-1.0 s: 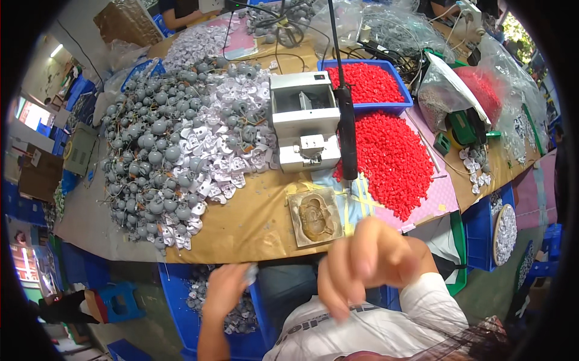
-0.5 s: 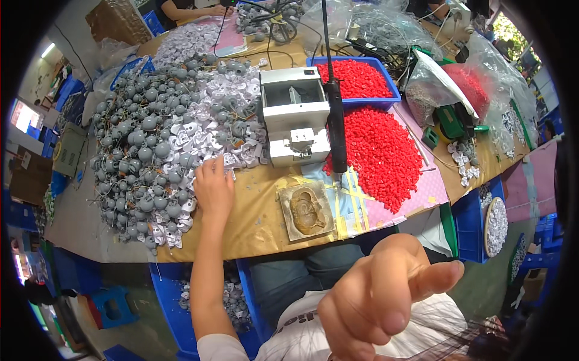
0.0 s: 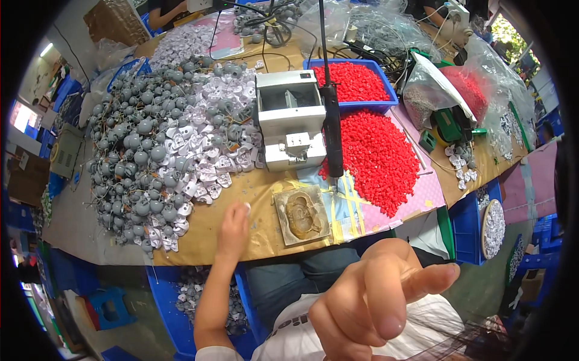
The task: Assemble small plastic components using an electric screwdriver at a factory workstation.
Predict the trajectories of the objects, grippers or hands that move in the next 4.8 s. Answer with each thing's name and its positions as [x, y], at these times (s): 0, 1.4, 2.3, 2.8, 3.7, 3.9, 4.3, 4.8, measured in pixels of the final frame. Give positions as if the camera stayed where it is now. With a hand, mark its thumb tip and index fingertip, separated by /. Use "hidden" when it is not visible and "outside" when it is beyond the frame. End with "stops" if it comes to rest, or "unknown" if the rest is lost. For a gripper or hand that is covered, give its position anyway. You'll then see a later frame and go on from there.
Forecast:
white plastic shell piece: [247, 208] [300, 212] stops
gray round plastic part with cord: hidden [237, 111] [185, 111] [243, 214] [291, 239] [284, 241] [302, 263] [302, 268]
left hand: [242, 213]/[242, 205] [238, 118]/[237, 110] [171, 108]/[178, 101] [222, 174]/[257, 173] [299, 246]/[303, 239] [296, 246]/[298, 239] [309, 262]/[313, 255] [310, 264]/[314, 258]
right hand: [434, 279]/[391, 349] [413, 198]/[379, 225] [358, 209]/[346, 214] [319, 204]/[315, 186] [309, 223]/[300, 212] [313, 230]/[304, 219] [354, 181]/[354, 180] [351, 176]/[349, 171]

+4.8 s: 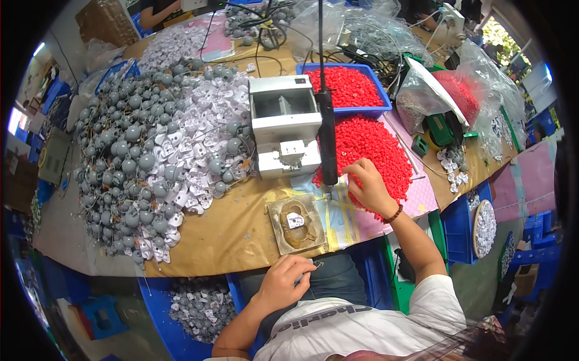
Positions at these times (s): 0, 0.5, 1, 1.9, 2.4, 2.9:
gray round plastic part with cord: [299, 278] [297, 280] [300, 279] [283, 253] hidden hidden
left hand: [306, 274]/[311, 268] [306, 276]/[311, 269] [309, 275]/[314, 269] [290, 248]/[290, 245] [289, 249]/[292, 244] [287, 242]/[287, 222]
right hand: [346, 183]/[344, 178] [298, 222]/[301, 217] [300, 231]/[298, 221] [301, 229]/[297, 222] [296, 237]/[297, 229] [304, 237]/[293, 224]

